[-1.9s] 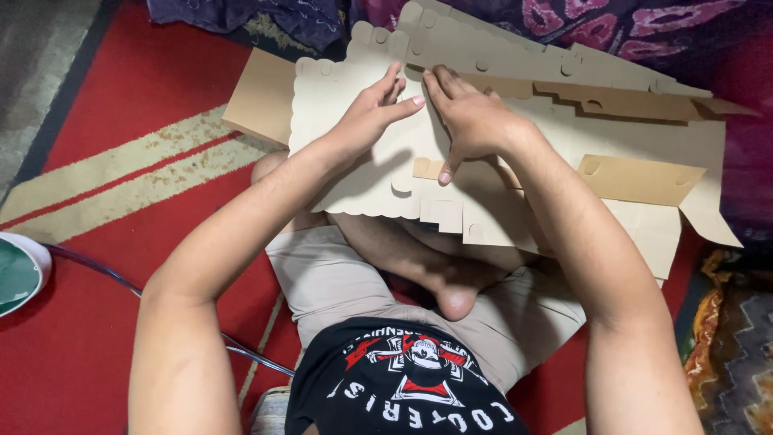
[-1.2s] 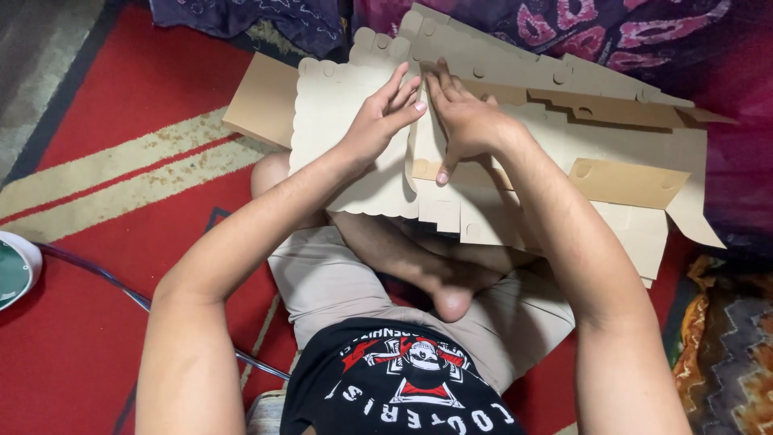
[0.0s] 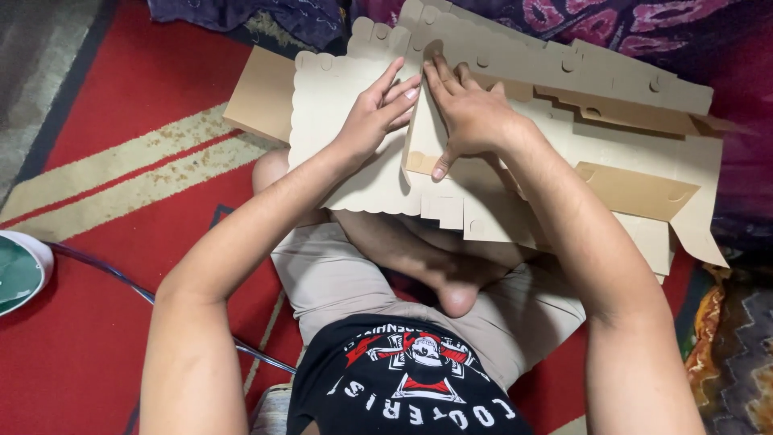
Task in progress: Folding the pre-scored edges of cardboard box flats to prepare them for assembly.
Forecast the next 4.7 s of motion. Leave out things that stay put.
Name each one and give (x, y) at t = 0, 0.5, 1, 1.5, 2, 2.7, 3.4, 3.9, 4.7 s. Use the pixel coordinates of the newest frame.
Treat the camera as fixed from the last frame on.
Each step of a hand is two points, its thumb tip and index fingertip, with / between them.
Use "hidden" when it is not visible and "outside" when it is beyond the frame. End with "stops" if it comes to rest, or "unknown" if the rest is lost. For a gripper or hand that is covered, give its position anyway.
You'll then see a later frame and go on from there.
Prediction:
left hand: (413, 93)/(399, 58) (417, 118)/(421, 71) (416, 138)/(433, 78) (428, 168)/(430, 83) (415, 177)/(434, 87) (404, 148)/(413, 84) (409, 152)/(415, 98) (411, 169)/(424, 107) (450, 179)/(428, 117)
right hand: (434, 182)/(426, 63) (431, 182)/(431, 51) (431, 181)/(438, 53) (429, 180)/(433, 53) (431, 179)/(431, 48) (428, 182)/(435, 67) (430, 179)/(425, 74) (429, 180)/(435, 67) (437, 142)/(430, 37)

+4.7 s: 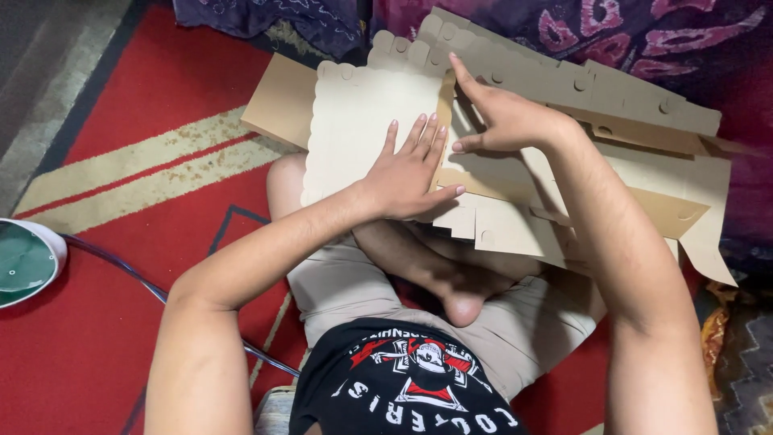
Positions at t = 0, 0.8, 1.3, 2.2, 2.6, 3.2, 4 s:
scalloped cardboard box flat: (577, 172) (577, 171) (577, 171) (566, 137) stops
left hand: (464, 188)/(445, 128) (449, 173)/(444, 129) (460, 186)/(447, 136) (435, 169)/(432, 129) (426, 169)/(421, 139) (429, 176)/(415, 130) (451, 193)/(445, 153)
right hand: (453, 152)/(452, 52) (451, 122)/(448, 74) (457, 125)/(451, 84) (487, 124)/(474, 89) (472, 179)/(462, 119) (459, 184)/(455, 111) (469, 184)/(456, 99)

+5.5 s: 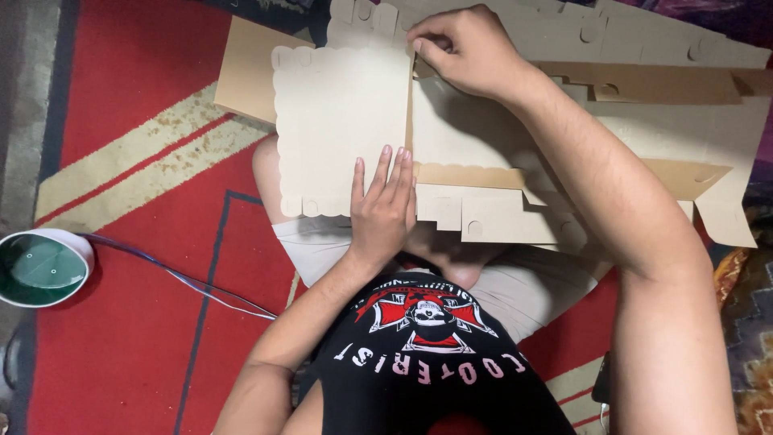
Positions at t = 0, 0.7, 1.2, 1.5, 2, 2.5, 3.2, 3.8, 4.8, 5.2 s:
scalloped cardboard box flat: (568, 128) (565, 131) (564, 135) (559, 138) (559, 141) (561, 142) (566, 148) (568, 143) stops
left hand: (408, 180)/(410, 155) (397, 177)/(374, 140) (395, 183)/(376, 139) (396, 182)/(384, 146) (418, 204)/(385, 144) (410, 201)/(399, 150) (421, 193)/(412, 159) (413, 198)/(421, 169) (443, 217)/(426, 170) (440, 214)/(427, 170)
right hand: (416, 43)/(408, 43) (419, 80)/(401, 23) (415, 81)/(396, 27) (411, 97)/(395, 28) (437, 55)/(403, 26) (437, 73)/(396, 30) (446, 51)/(418, 69) (446, 42)/(420, 11) (452, 97)/(420, 75) (458, 153)/(418, 129)

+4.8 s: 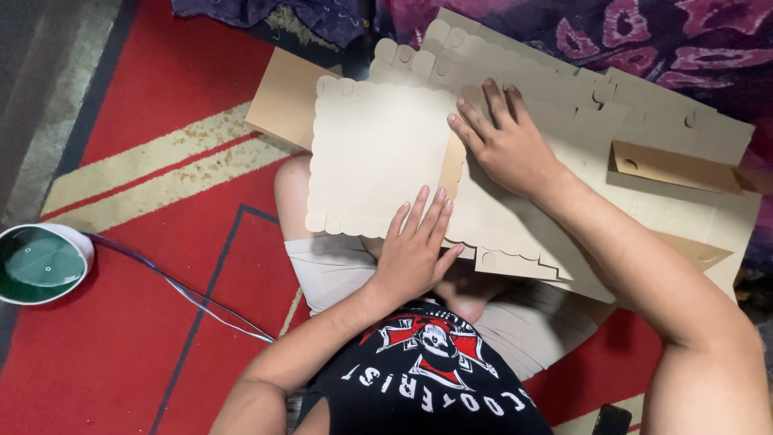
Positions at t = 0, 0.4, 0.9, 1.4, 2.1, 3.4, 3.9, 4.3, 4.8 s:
left hand: (463, 248)/(451, 202) (459, 245)/(451, 203) (460, 245)/(450, 202) (462, 246)/(452, 201) (468, 182)/(460, 141) (477, 241)/(455, 182) (467, 275)/(448, 213) (465, 286)/(443, 227) (468, 284)/(444, 228)
right hand: (478, 140)/(451, 118) (480, 190)/(445, 165) (478, 149)/(452, 116) (482, 125)/(461, 85) (485, 127)/(461, 95) (490, 119)/(463, 96) stops

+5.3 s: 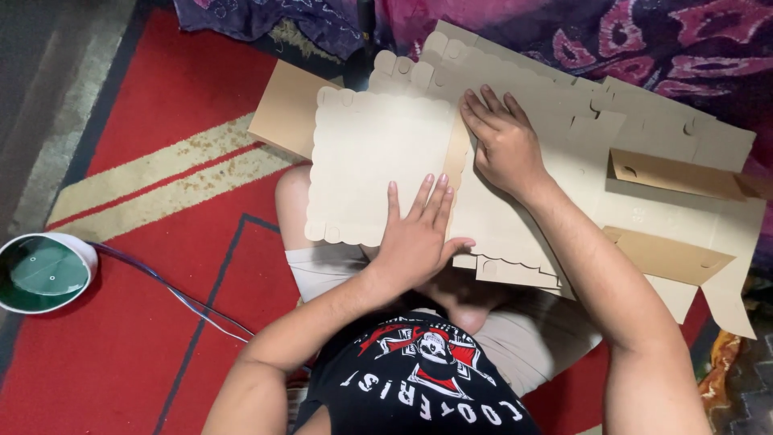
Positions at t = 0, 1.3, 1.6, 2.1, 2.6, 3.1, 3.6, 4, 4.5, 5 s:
scalloped cardboard box flat: (580, 195) (585, 194) (585, 194) (586, 194) (585, 195) (586, 196) (584, 195) (586, 196) (583, 196) (540, 181)
left hand: (475, 242)/(451, 192) (482, 223)/(462, 162) (475, 251)/(454, 190) (467, 282)/(447, 222) (463, 288)/(445, 231) (458, 250)/(445, 220) (451, 224)/(448, 187) (440, 210)/(442, 182) (436, 195)/(431, 194) (374, 189)/(375, 175)
right hand: (486, 131)/(459, 106) (492, 138)/(461, 106) (494, 138)/(462, 106) (494, 137)/(462, 106) (494, 137)/(462, 106) (493, 136)/(462, 106) (488, 131)/(460, 107) (496, 139)/(470, 89) (492, 137)/(467, 95) (492, 199)/(479, 162)

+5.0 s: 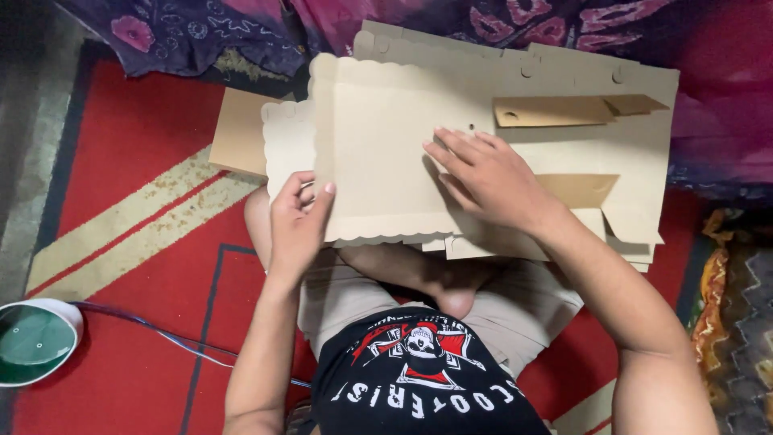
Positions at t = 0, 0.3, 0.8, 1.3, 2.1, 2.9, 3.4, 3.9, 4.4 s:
scalloped cardboard box flat: (481, 151) (424, 158) (416, 167) (421, 166) (429, 152) (423, 159) (414, 161) stops
left hand: (327, 189)/(326, 176) (267, 199)/(257, 185) (367, 215)/(359, 180) (433, 216)/(426, 176) (510, 164)/(540, 127) (506, 167)/(529, 86) (509, 150)/(516, 71) (510, 113)/(513, 67) (503, 85)/(507, 51)
right hand: (442, 178)/(420, 144) (482, 201)/(466, 171) (518, 210)/(523, 188) (515, 237)/(510, 234) (510, 243)/(506, 233) (520, 194)/(586, 146) (524, 188)/(609, 130) (534, 195)/(592, 143) (507, 206)/(549, 165)

